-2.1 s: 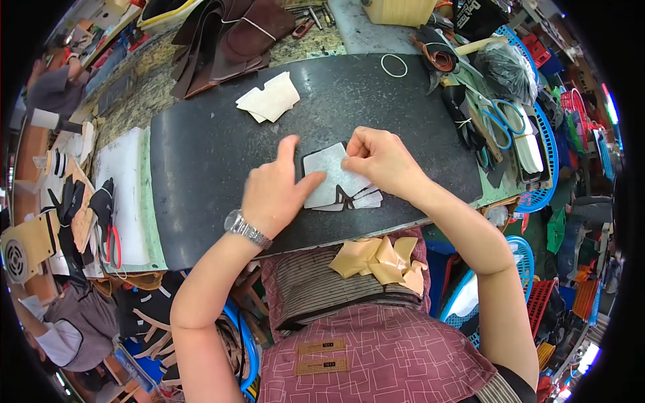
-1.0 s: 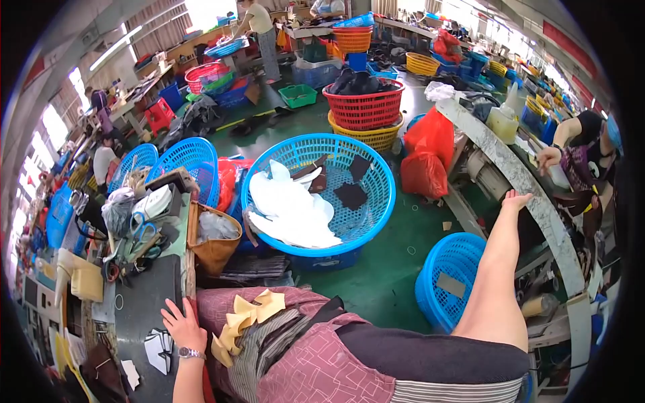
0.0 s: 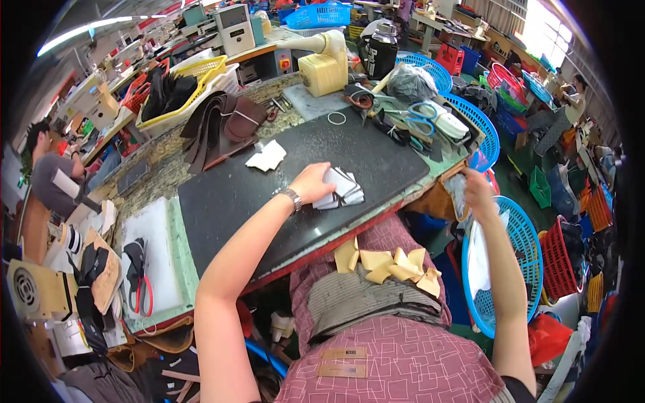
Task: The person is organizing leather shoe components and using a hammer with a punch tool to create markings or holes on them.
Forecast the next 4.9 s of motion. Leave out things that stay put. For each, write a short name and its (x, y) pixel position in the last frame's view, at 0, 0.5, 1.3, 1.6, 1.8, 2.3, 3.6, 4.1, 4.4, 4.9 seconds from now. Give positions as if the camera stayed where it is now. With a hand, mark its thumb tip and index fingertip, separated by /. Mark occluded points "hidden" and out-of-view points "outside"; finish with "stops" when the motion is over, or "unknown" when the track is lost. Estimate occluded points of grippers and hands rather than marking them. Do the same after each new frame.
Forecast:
stack of small grey fabric pieces: (340, 189) (341, 182) (332, 168) (327, 165) (297, 178) (287, 182) hidden (124, 218) stops
white rubber band: (337, 118) (337, 118) (319, 160) (325, 156) (330, 152) (282, 195) hidden hidden hidden hidden
stack of brown oval leather pieces: (243, 119) (243, 119) (243, 119) (243, 119) (243, 119) (243, 119) (243, 119) (262, 112) (285, 130) (311, 146)
white rubber band: (247, 117) (247, 117) (247, 117) (247, 117) (247, 117) (247, 117) (247, 117) (260, 113) (276, 130) (303, 157)
left hand: (335, 188)/(328, 164) (340, 208)/(331, 190) (330, 200)/(330, 171) (322, 182)/(309, 163) (299, 193)/(287, 184) (270, 192)/(259, 186) (132, 199)/(121, 191) (254, 126)/(251, 116) (288, 139)/(291, 129) (311, 182)/(315, 164)
right hand: (475, 183)/(467, 176) (289, 124)/(289, 122) (326, 144)/(324, 150) (323, 155)/(312, 153) (351, 120)/(327, 117) (311, 199)/(312, 200) (310, 158)/(309, 151) (267, 127)/(267, 110) (288, 149)/(278, 139) (310, 151)/(303, 152)

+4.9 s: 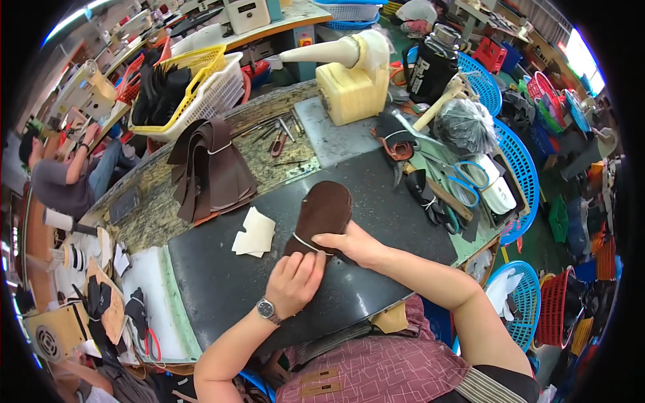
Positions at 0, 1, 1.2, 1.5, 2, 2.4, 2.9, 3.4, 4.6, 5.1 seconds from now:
stack of brown oval leather pieces: (321, 222) (334, 226) (331, 231) (373, 196) (344, 196) stops
white rubber band: (307, 243) (331, 240) (330, 245) (375, 202) (351, 202) stops
red-handled scissors: (149, 338) (149, 338) (149, 338) (149, 338) (149, 338) (150, 334) (119, 336) (119, 309) (122, 316) (122, 316)
white cutting board: (153, 302) (153, 302) (153, 302) (153, 302) (153, 302) (153, 302) (153, 302) (153, 302) (169, 320) (161, 322)
left hand: (314, 272)/(321, 255) (245, 149)/(211, 136) (239, 148)/(203, 138) (206, 231)/(174, 211) (152, 314)/(122, 316) (162, 343)/(142, 333) (132, 346)/(121, 344) (136, 317)/(120, 311) (135, 305)/(121, 300) (156, 364)/(157, 359)
right hand: (317, 237)/(310, 225) (337, 237)/(335, 213) (338, 241)/(335, 215) (371, 186)/(366, 163) (218, 284)/(202, 271) (200, 292)/(187, 285) (201, 292)/(189, 285) (172, 272)/(163, 259) (181, 296)/(177, 272) (156, 282)/(164, 265)

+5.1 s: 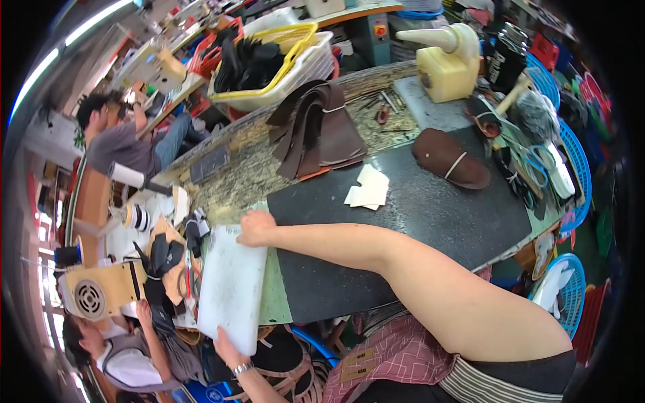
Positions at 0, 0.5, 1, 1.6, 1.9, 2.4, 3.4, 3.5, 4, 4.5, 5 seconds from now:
cream notched leather pieces: (368, 188) (368, 188) (371, 190) (253, 171) stops
stack of brown oval leather pieces: (450, 159) (450, 159) (450, 159) (447, 163) (419, 192) (358, 203) (439, 201) (440, 202) (319, 208) (297, 214) (297, 214)
white rubber band: (456, 165) (456, 165) (456, 165) (455, 174) (427, 216) (477, 139) (470, 143) stops
white cutting board: (233, 287) (372, 297) (432, 255) stops
brown oval leather piece: hidden hidden hidden hidden hidden hidden hidden hidden (454, 225) (456, 233) (433, 237)
left hand: (219, 331)/(219, 326) (314, 335)/(293, 311) (377, 201)/(367, 170) (377, 186)/(365, 168) (417, 187)/(413, 174) (357, 192)/(345, 178) (446, 226)/(433, 197) (443, 226)/(431, 198) (319, 222)/(308, 207) (395, 222)/(391, 191) (412, 225)/(416, 201)
right hand: (240, 243)/(250, 227) (447, 292)/(450, 273) (483, 211)/(489, 185) (468, 172)/(454, 162) (447, 213)/(448, 197) (460, 177)/(459, 160) (449, 211)/(443, 190) (451, 211)/(444, 190) (476, 225)/(463, 209) (473, 240)/(468, 214) (517, 165)/(517, 157)

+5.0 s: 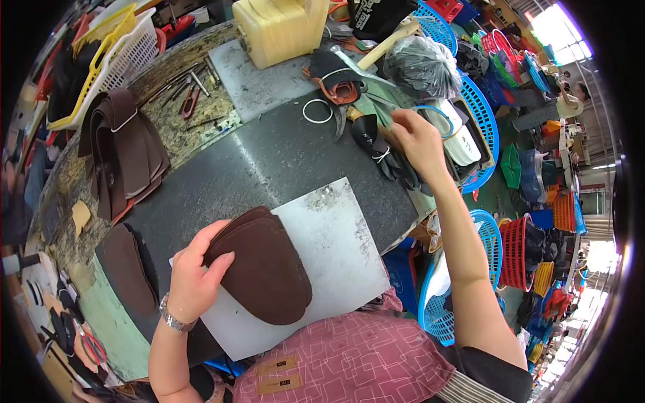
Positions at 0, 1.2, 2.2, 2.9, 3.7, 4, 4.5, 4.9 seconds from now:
wooden-handled metal hammer: (398, 136) (393, 141) (284, 246) (324, 241) (331, 258) (331, 246) (339, 248) (326, 235)
dark metal punch rod: hidden hidden hidden (216, 233) (218, 239) (223, 238) (229, 235) (234, 233)
brown oval leather piece: (262, 266) (145, 280) (269, 267) (279, 263) stops
left hand: (231, 257)/(229, 223) (116, 288)/(109, 285) (168, 101)/(168, 97) (224, 237)/(225, 222) (228, 241)/(228, 239) (233, 240)/(232, 239) (250, 253)/(248, 246) (243, 235)/(242, 233)
right hand: (390, 131)/(392, 119) (409, 181)/(400, 158) (313, 245)/(282, 220) (338, 247)/(325, 236) (347, 257)/(330, 241) (345, 259)/(331, 241) (340, 261)/(350, 245) (335, 248)/(331, 236)

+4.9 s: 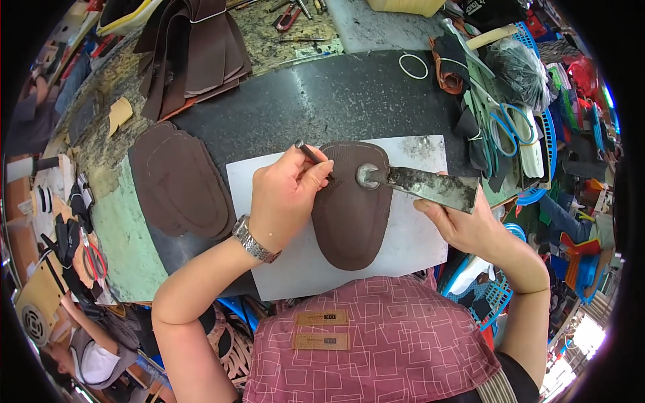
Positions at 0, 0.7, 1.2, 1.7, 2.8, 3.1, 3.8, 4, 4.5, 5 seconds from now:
wooden-handled metal hammer: (428, 188) (360, 172) (337, 157) (322, 138) (368, 162) (372, 211) (386, 185) (330, 153) (366, 41) (362, 180)
dark metal punch rod: (313, 159) (163, 143) (177, 174) (209, 198) (246, 179) (228, 174) (187, 162) (176, 159) (161, 191) (217, 209)
brown oval leather piece: (352, 206) (352, 206) (348, 212) (348, 209) (337, 128) stops
brown oval leather piece: hidden (199, 190) (191, 196) (257, 240) (299, 215) (299, 215) (299, 215) (299, 215) (357, 131) (315, 113)
brown oval leather piece: hidden hidden hidden hidden (182, 197) (182, 197) (182, 197) (182, 197) (193, 219) (286, 247)
left hand: (325, 165)/(322, 162) (191, 153)/(179, 161) (175, 182)/(169, 182) (217, 218)/(215, 224) (261, 182)/(255, 181) (267, 198)/(262, 189) (279, 189)/(269, 190) (195, 157)/(198, 165) (174, 197)/(167, 206) (233, 217)/(230, 213)
right hand: (421, 207)/(418, 194) (375, 173)/(379, 140) (355, 176)/(355, 140) (348, 153)/(348, 129) (369, 194)/(366, 167) (377, 214)/(360, 195) (372, 196)/(361, 181) (344, 161)/(334, 130) (367, 94)/(364, 74) (366, 206)/(360, 186)

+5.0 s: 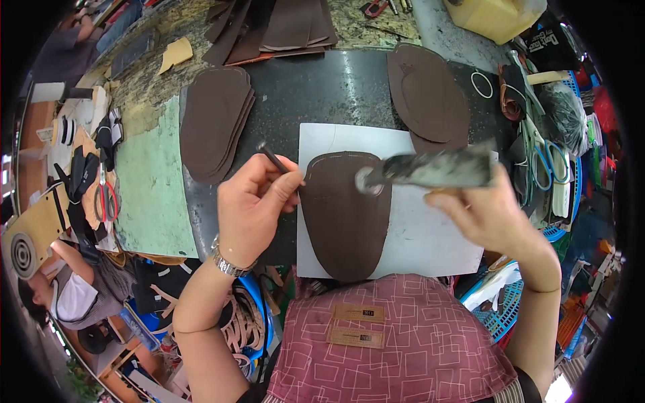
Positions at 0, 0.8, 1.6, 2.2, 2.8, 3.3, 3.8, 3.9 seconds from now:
wooden-handled metal hammer: (438, 171) (473, 251) (452, 212) (408, 153) (485, 140) (448, 212) (472, 202) (464, 204)
dark metal punch rod: (280, 164) hidden (338, 187) (218, 116) (281, 182) (348, 166) (354, 161) (358, 167)
brown oval leather piece: (345, 216) (345, 216) (345, 216) (367, 199) (443, 115) stops
brown oval leather piece: (214, 119) (214, 119) (214, 119) (231, 146) (352, 216) (359, 220) stops
left hand: (297, 177)/(294, 173) (320, 193)/(314, 189) (336, 189)/(329, 186) (223, 126)/(213, 126) (301, 193)/(301, 187) (357, 175)/(354, 171) (372, 170)/(363, 168) (369, 172)/(362, 171)
right hand: (436, 197)/(434, 177) (429, 235)/(427, 229) (434, 226)/(433, 208) (417, 164)/(418, 137) (470, 171)/(471, 149) (446, 227)/(446, 215) (459, 226)/(457, 212) (453, 228)/(453, 215)

